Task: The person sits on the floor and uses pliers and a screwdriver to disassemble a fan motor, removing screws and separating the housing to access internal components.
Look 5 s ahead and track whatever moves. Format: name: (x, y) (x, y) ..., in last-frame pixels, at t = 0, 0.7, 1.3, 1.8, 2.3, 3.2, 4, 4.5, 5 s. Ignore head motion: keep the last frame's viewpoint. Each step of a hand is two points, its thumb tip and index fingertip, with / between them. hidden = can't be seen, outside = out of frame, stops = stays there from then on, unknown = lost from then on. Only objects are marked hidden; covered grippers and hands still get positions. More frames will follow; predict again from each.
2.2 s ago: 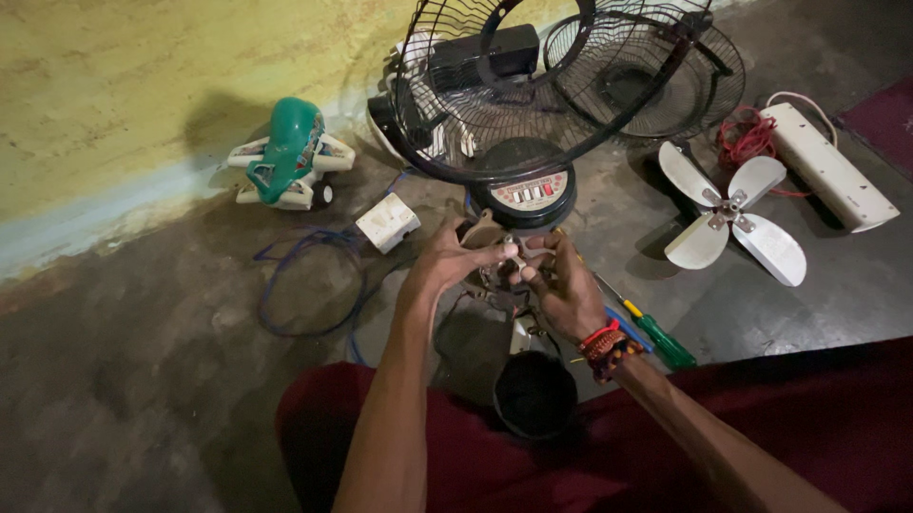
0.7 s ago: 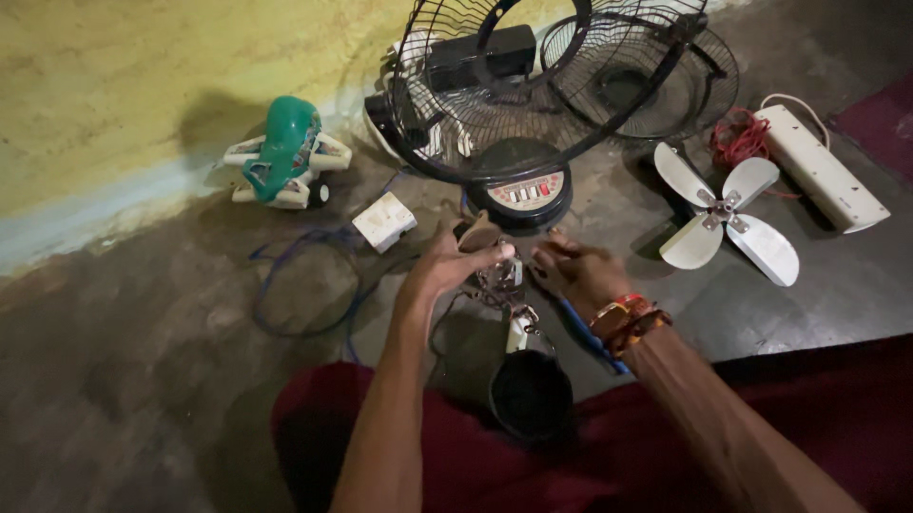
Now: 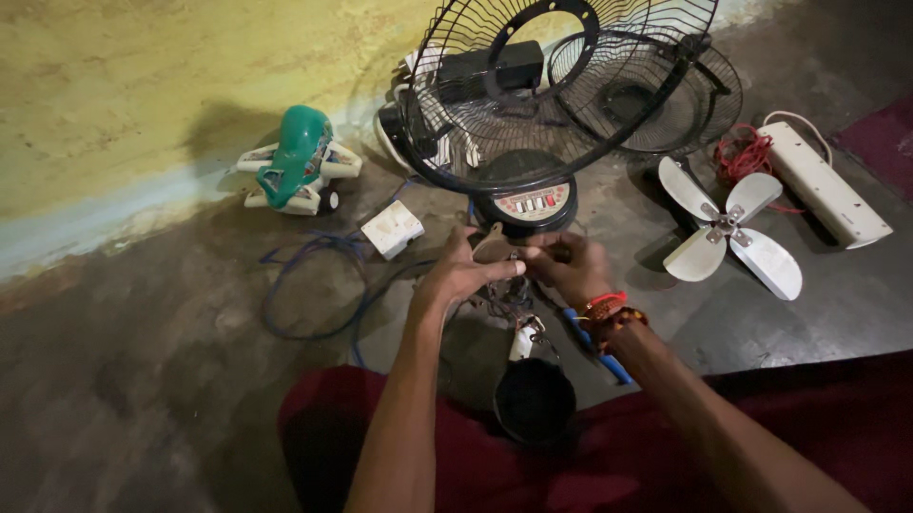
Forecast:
left hand: (521, 270)/(476, 229) (515, 269)/(483, 234) (515, 269)/(476, 230) (516, 268)/(461, 222) (509, 266)/(472, 228) (513, 267)/(475, 231) (513, 270)/(464, 222) (509, 267)/(484, 236) (501, 264)/(487, 242)

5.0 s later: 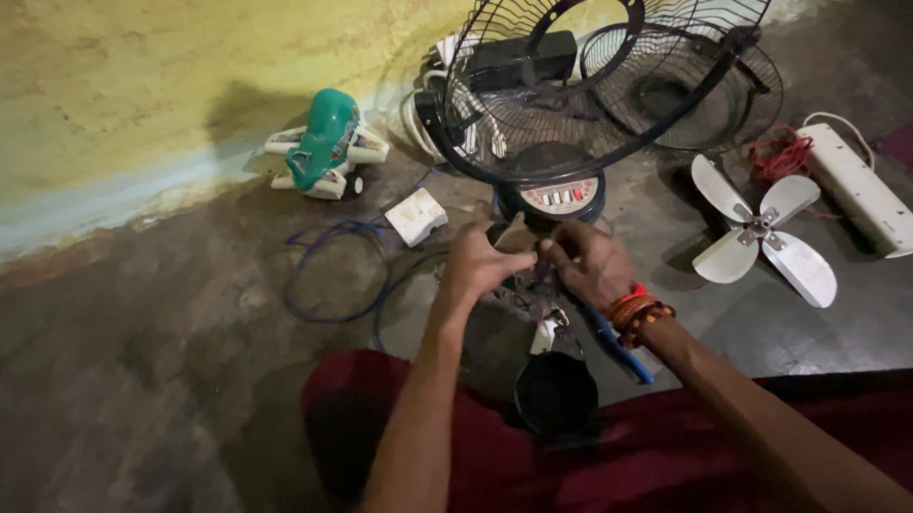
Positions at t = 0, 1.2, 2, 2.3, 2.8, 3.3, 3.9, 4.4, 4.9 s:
right hand: (549, 248)/(558, 244) (540, 241)/(548, 240) (535, 240)/(542, 236) (537, 245)/(544, 233) (543, 248)/(544, 239) (532, 240)/(542, 234) (538, 252)/(545, 241) stops

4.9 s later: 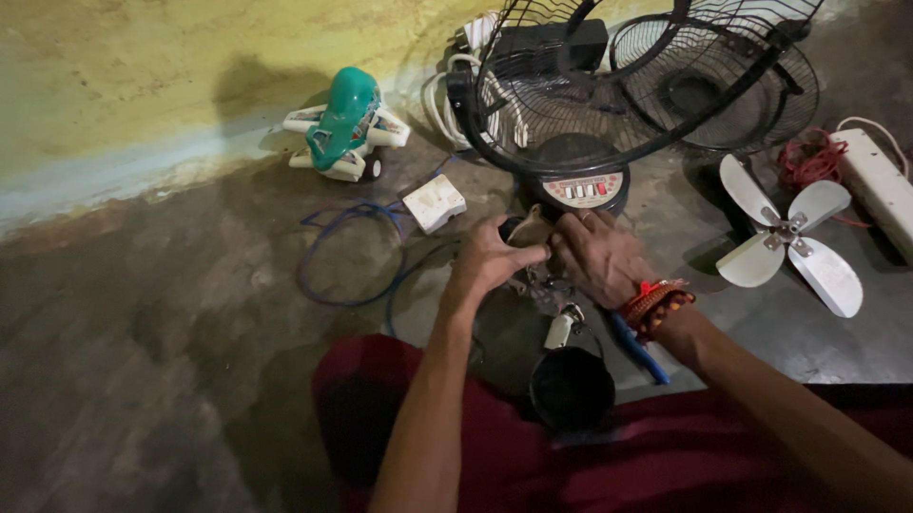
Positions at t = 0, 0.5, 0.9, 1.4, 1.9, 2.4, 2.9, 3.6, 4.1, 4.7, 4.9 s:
left hand: (541, 254)/(521, 230) (542, 250)/(521, 230) (543, 274)/(530, 220) (573, 294)/(516, 209) (569, 291)/(513, 201) (564, 286)/(510, 211) stops
right hand: (554, 245)/(557, 230) (564, 260)/(569, 240) (556, 271)/(567, 248) (571, 277)/(578, 246) (573, 257)/(581, 248) (570, 245)/(569, 233) (575, 244)/(577, 234) (567, 235)/(569, 236) (563, 238)/(564, 231) (561, 238)/(566, 234) (589, 275)/(608, 251)

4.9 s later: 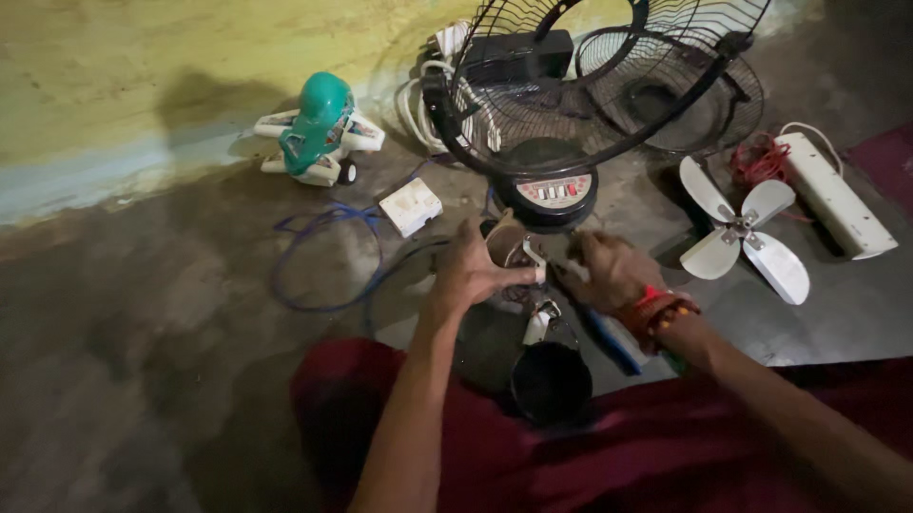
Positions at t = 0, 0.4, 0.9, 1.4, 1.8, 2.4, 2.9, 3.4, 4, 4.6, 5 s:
blue-handled pliers: (599, 323) (587, 309) (569, 293) (523, 309) (544, 298) (520, 285) (516, 281) (531, 274) (561, 275) (618, 262) (645, 246)
right hand: (563, 273)/(580, 250) (581, 335)/(601, 274) (589, 291)/(588, 283) (587, 290)/(582, 299) (597, 295)/(602, 287) (602, 295)/(602, 271) (604, 293)/(605, 274) (625, 288)/(613, 258) (619, 284)/(615, 260) (618, 294)/(622, 258) (623, 287)/(625, 257)

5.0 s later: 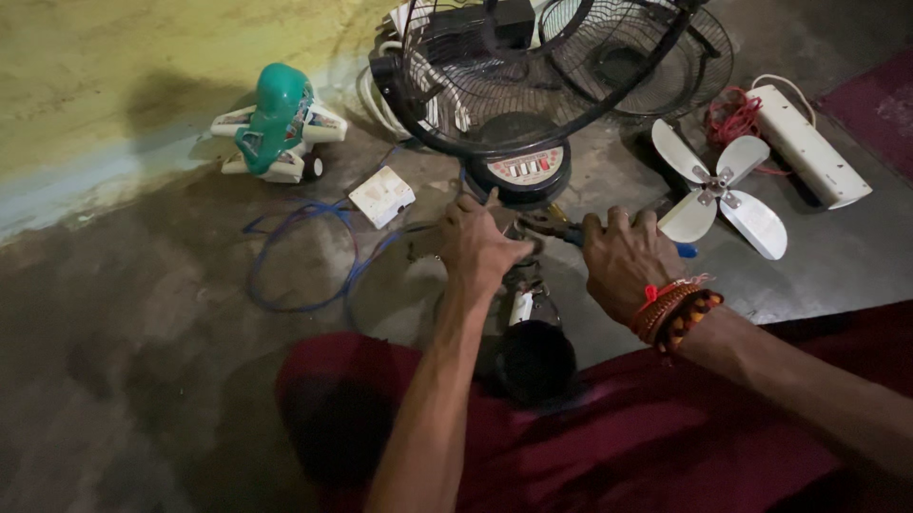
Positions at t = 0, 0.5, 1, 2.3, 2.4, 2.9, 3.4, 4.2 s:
blue-handled pliers: (575, 234) (577, 259) (573, 248) (578, 269) (576, 267) (582, 253) (580, 250) (575, 266)
left hand: (531, 247)/(468, 205) (532, 246)/(467, 199) (531, 250)/(467, 199) (523, 252)/(465, 196) (524, 253)/(466, 196) (532, 252)/(465, 196) (532, 254)/(467, 199) (528, 256)/(461, 188)
right hand: (603, 261)/(604, 231) (571, 261)/(578, 280) (581, 266)/(584, 274) (598, 269)/(557, 285) (589, 279)/(559, 296) (606, 283)/(620, 275) (601, 279)/(613, 254) (589, 272)/(582, 288)

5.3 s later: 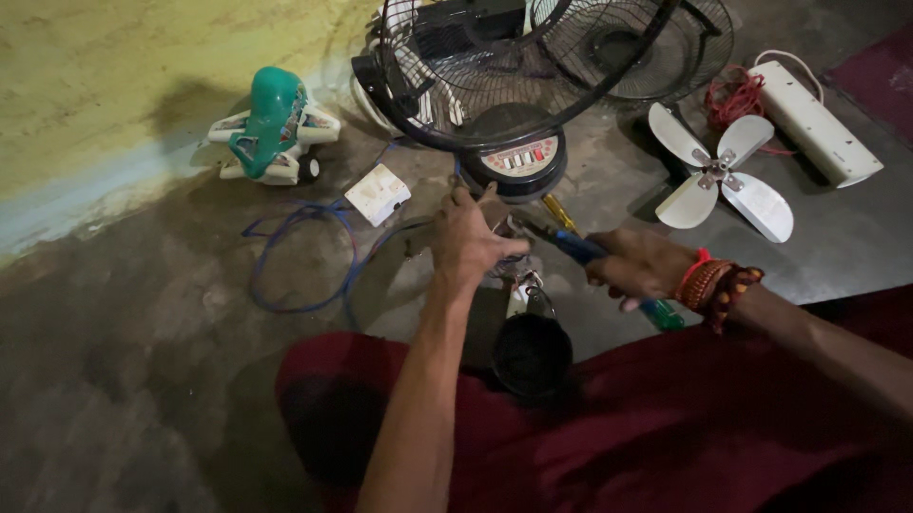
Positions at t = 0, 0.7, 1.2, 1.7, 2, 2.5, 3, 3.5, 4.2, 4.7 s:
right hand: (588, 265)/(597, 275) (578, 256)/(580, 275) (579, 261)/(587, 275) (586, 267)/(579, 280) (582, 269)/(586, 279) (582, 266)/(585, 281) (577, 270)/(579, 281) (590, 261)/(580, 282) (584, 263)/(582, 279) (585, 274)/(577, 275)

